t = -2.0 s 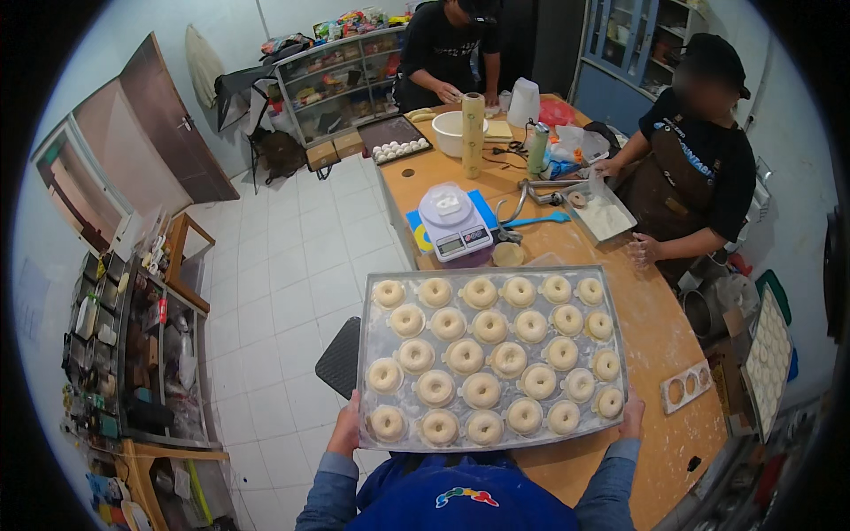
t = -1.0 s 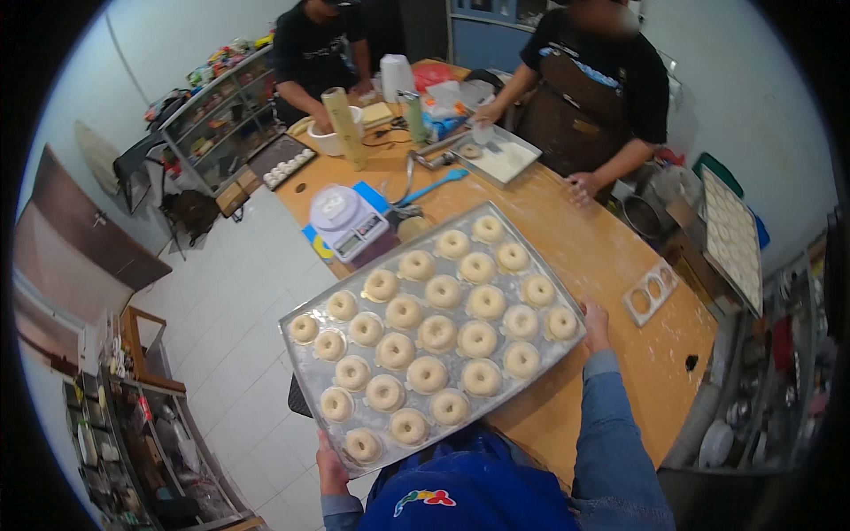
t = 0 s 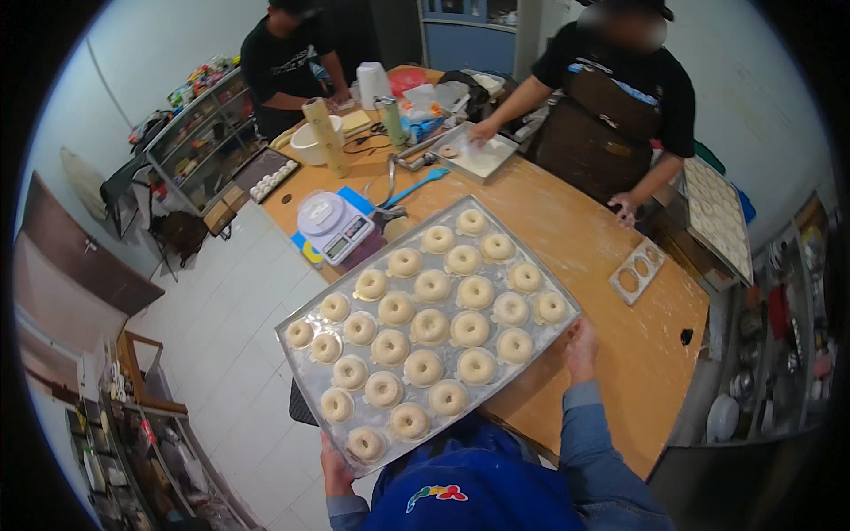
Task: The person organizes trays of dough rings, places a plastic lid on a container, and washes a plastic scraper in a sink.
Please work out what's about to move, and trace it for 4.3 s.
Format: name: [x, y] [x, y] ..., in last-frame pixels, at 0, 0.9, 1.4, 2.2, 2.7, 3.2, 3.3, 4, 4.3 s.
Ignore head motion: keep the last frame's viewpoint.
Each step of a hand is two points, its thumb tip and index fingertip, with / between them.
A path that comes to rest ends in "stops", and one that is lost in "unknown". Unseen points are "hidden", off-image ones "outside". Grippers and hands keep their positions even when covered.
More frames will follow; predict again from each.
metal tray of dough rings: [428, 335] [403, 352] [338, 418] [320, 438] [354, 434] [426, 466] [446, 470] [547, 506] [522, 524]
left hand: [322, 432]/[340, 422] [305, 446]/[325, 442] [257, 488]/[277, 489] [250, 501]/[268, 500] [256, 487]/[276, 486] [288, 492]/[307, 490] [303, 496]/[322, 494] outside outside
right hand: [585, 319]/[575, 325] [575, 302]/[566, 303] [530, 388]/[526, 381] [503, 406]/[501, 400] [547, 438]/[545, 430] [595, 496]/[594, 487] [609, 499]/[607, 489] [672, 513]/[668, 506] [667, 514]/[661, 506]

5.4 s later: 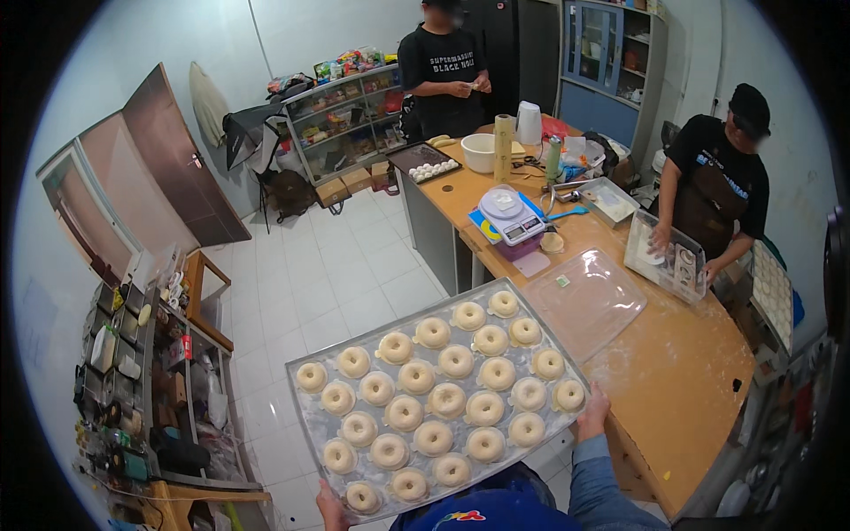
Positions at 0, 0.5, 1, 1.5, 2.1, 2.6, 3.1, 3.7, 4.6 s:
metal tray of dough rings: [437, 401] [451, 381] [410, 405] [312, 464] [242, 455] [198, 366] [180, 319] [173, 267] [176, 230]
left hand: [319, 479]/[337, 481] [338, 453]/[357, 464] [331, 496]/[348, 503] outside outside [177, 454]/[189, 452] [150, 382]/[160, 382] [142, 308]/[149, 311] [152, 261]/[158, 263]
right hand: [593, 382]/[590, 380] [596, 361]/[589, 359] [568, 353]/[556, 353] [444, 375]/[440, 377] [328, 365]/[326, 369] [267, 293]/[268, 297] [240, 264]/[243, 267] [222, 230]/[223, 233] [214, 194]/[214, 197]

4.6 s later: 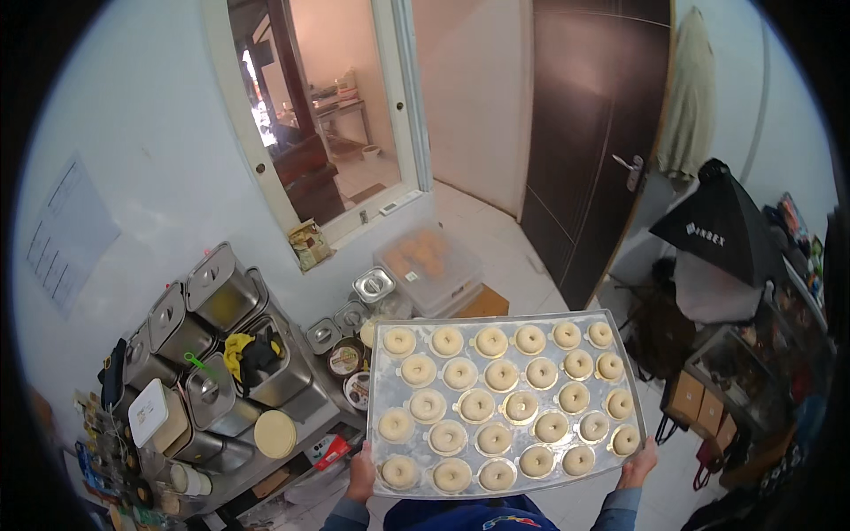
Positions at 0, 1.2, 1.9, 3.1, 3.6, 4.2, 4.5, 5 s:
metal tray of dough rings: [507, 406] [449, 289] [440, 284] [433, 283] stops
left hand: [364, 442]/[379, 447] [389, 309]/[397, 312] [384, 303]/[395, 318] [377, 304]/[387, 313] [376, 301]/[388, 306] [408, 342]/[400, 354] [459, 448]/[455, 464] [496, 510]/[499, 518]
right hand: [653, 437]/[646, 432] [536, 227]/[532, 230] [518, 222]/[517, 226] [511, 222]/[506, 228] [510, 223]/[506, 232] [470, 233]/[472, 230] [426, 279]/[425, 279] [409, 317]/[405, 306]

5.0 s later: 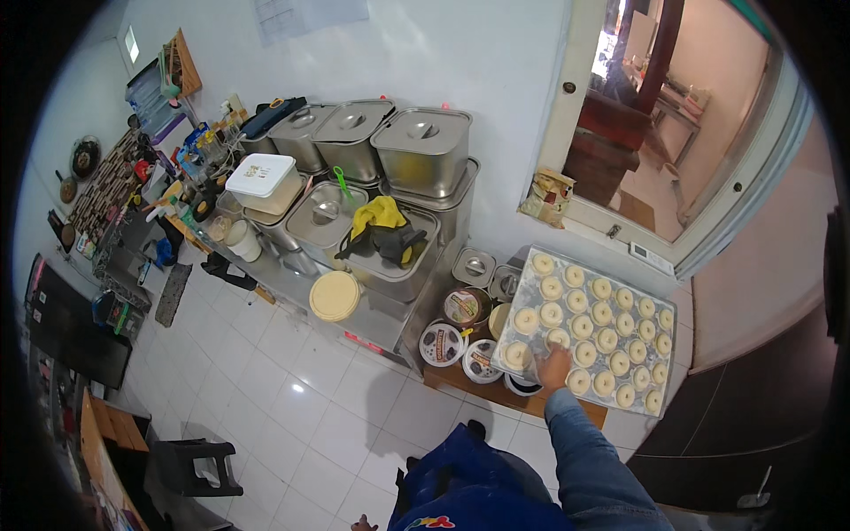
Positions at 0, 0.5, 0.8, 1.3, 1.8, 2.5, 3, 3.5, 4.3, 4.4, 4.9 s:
left hand: [367, 511]/[362, 512] [379, 474]/[371, 482] [396, 460]/[387, 468] [403, 466]/[398, 475] [417, 483]/[405, 475] [407, 468]/[400, 475] [410, 462]/[401, 468] [415, 472]/[406, 475] [406, 468]/[396, 474] stops
right hand: [538, 357]/[549, 346] [527, 316]/[534, 288] [532, 313]/[540, 287] [561, 304]/[575, 283] [559, 306]/[570, 283] [579, 312]/[594, 288] [566, 330]/[577, 301] [566, 328]/[574, 300] [588, 311]/[604, 295] stops

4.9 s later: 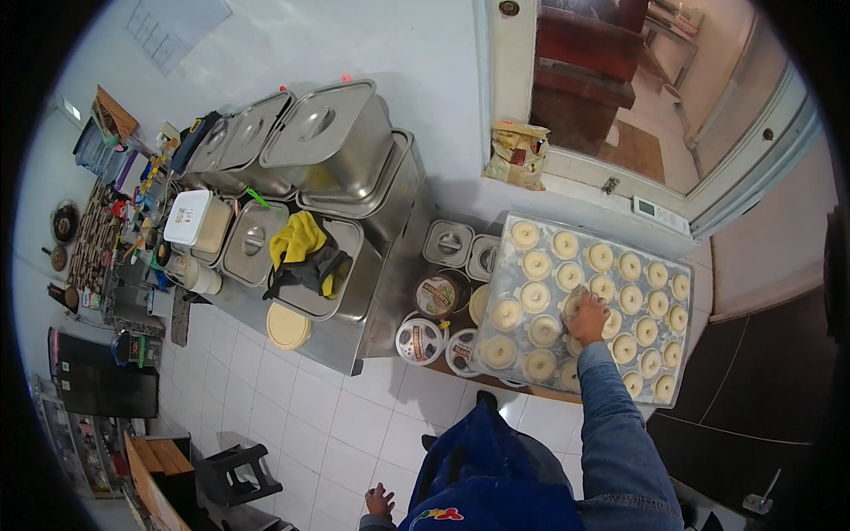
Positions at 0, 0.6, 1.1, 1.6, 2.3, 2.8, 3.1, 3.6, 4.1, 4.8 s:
left hand: [379, 483]/[376, 487] [379, 480]/[376, 484] [373, 480]/[371, 482] [380, 485]/[376, 485] [342, 524]/[344, 526] outside outside outside [212, 517]/[221, 520] [159, 476]/[164, 478]
right hand: [566, 316]/[585, 291] [567, 319]/[582, 293] [574, 348]/[595, 321] [565, 342]/[583, 311] [436, 438]/[436, 429] [400, 468]/[406, 464] [335, 456]/[341, 454] [216, 427]/[219, 426] [191, 425]/[193, 425] [147, 393]/[148, 391]

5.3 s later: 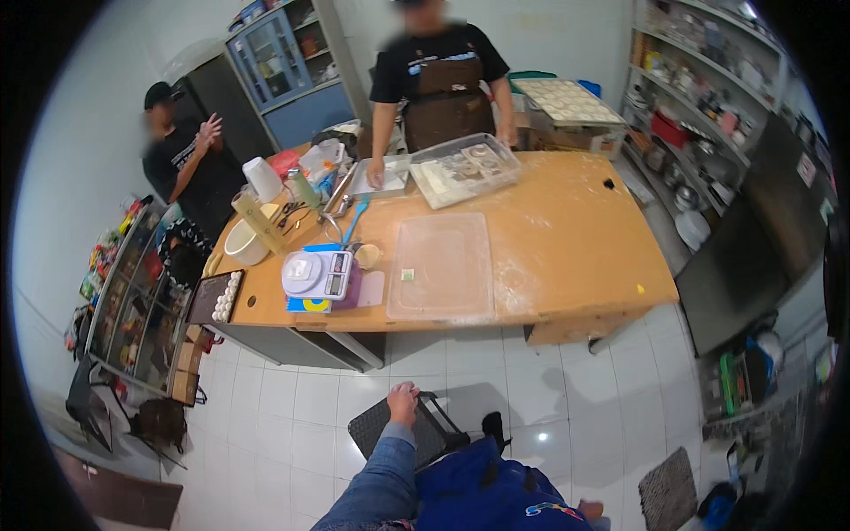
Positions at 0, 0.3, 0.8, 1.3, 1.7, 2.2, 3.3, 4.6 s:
pink plastic scraper: [371, 288] [371, 288] [371, 288] [371, 288] [369, 297] [362, 315] [474, 327] [568, 340]
left hand: [406, 384]/[408, 382] [402, 323]/[399, 322] [386, 291]/[377, 284] [382, 293]/[371, 285] [380, 295]/[372, 295] [367, 317]/[363, 319] [463, 320]/[462, 318] [430, 306]/[437, 312]
right hand: [579, 502]/[580, 504] [599, 465]/[599, 467] [621, 413]/[621, 413] [608, 422]/[611, 419] [605, 415]/[608, 415] [602, 416]/[603, 417] [591, 365]/[589, 370] [588, 337]/[587, 335]

